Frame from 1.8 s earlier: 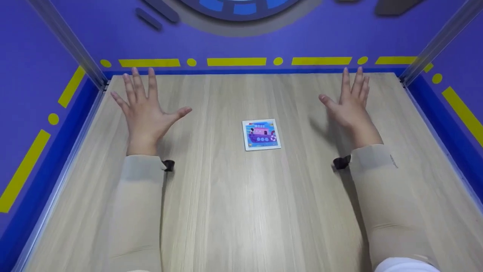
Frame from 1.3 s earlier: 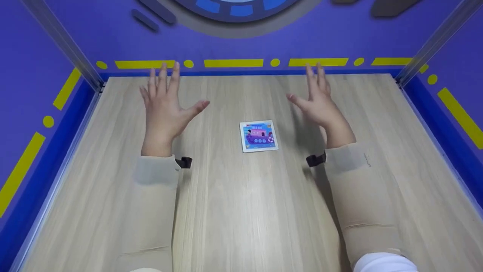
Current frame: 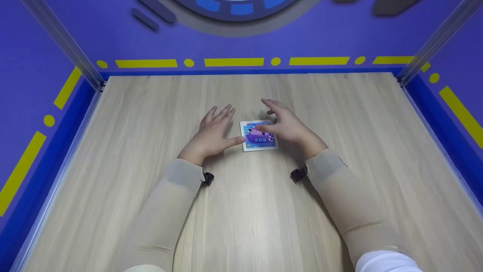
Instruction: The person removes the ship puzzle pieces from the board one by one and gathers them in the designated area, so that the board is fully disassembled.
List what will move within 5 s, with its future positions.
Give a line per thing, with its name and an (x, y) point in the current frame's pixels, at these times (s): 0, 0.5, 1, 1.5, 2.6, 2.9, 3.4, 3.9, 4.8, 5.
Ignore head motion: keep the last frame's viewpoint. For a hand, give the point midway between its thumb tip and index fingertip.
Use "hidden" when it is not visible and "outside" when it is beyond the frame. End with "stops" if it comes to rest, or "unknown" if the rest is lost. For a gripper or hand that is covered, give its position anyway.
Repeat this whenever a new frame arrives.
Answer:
left hand: (243, 126) (246, 134) (247, 140) (247, 140) (248, 141) (249, 144) stops
right hand: (261, 116) (256, 124) (254, 132) (252, 135) (254, 135) (251, 134) (250, 130) stops

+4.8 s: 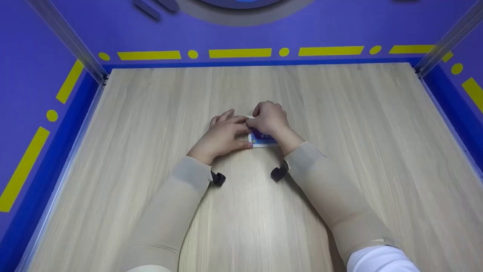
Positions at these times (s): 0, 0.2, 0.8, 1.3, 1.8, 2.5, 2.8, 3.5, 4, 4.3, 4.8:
blue puzzle corner piece with red logo and dark patch: hidden hidden hidden hidden (254, 123) (255, 123) (255, 123) (254, 123) (254, 119) (260, 106) (268, 96)
right hand: (255, 123) (257, 122) (255, 122) (254, 123) (257, 125) (259, 126) (258, 125) (259, 121) (260, 118) (266, 107) (273, 98)

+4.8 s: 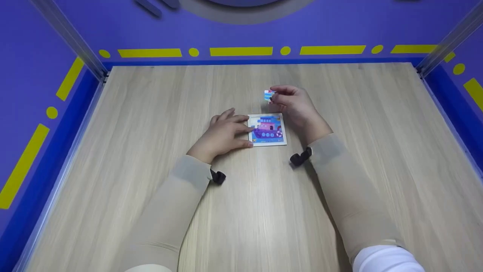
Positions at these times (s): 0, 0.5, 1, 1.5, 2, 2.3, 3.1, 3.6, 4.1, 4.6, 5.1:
blue puzzle corner piece with red logo and dark patch: (269, 95) (278, 91) (287, 90) (295, 95) stops
right hand: (274, 97) (284, 92) (293, 91) (302, 95) (305, 97) (306, 96) (276, 108) (264, 126) (264, 129) (264, 129) (267, 125)

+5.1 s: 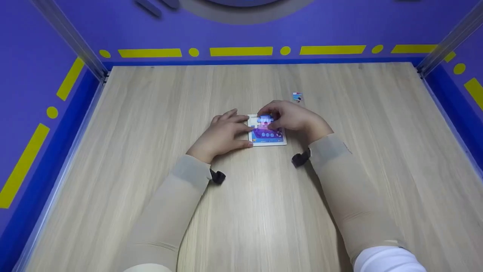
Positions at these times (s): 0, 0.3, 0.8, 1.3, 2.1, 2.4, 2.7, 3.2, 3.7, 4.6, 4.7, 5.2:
blue and pink puzzle piece with cabin windows: (264, 120) (264, 120) (264, 120) (263, 120) (269, 114) (283, 105) (297, 94) (312, 87) (316, 94) stops
right hand: (266, 124) (267, 124) (268, 124) (267, 121) (276, 114) (289, 105) (303, 95) (321, 89) (324, 93) (326, 96) (326, 95) (325, 92)

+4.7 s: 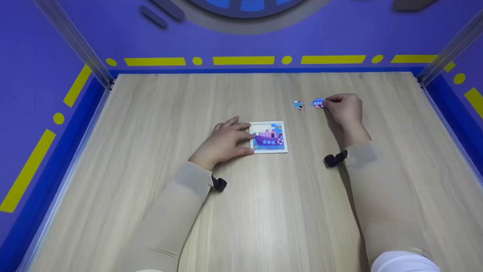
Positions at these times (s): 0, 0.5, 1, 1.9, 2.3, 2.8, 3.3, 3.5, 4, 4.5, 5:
right hand: (326, 104) (325, 100) (306, 103) (277, 133) stops

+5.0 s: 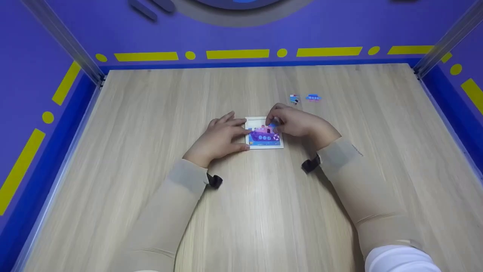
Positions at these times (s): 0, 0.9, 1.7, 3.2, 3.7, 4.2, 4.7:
light blue sky puzzle corner piece: (273, 125) (272, 122) (273, 121) (331, 84) (330, 93) stops
right hand: (274, 130) (273, 126) (278, 122) (337, 83) (337, 92) (336, 96) (338, 97)

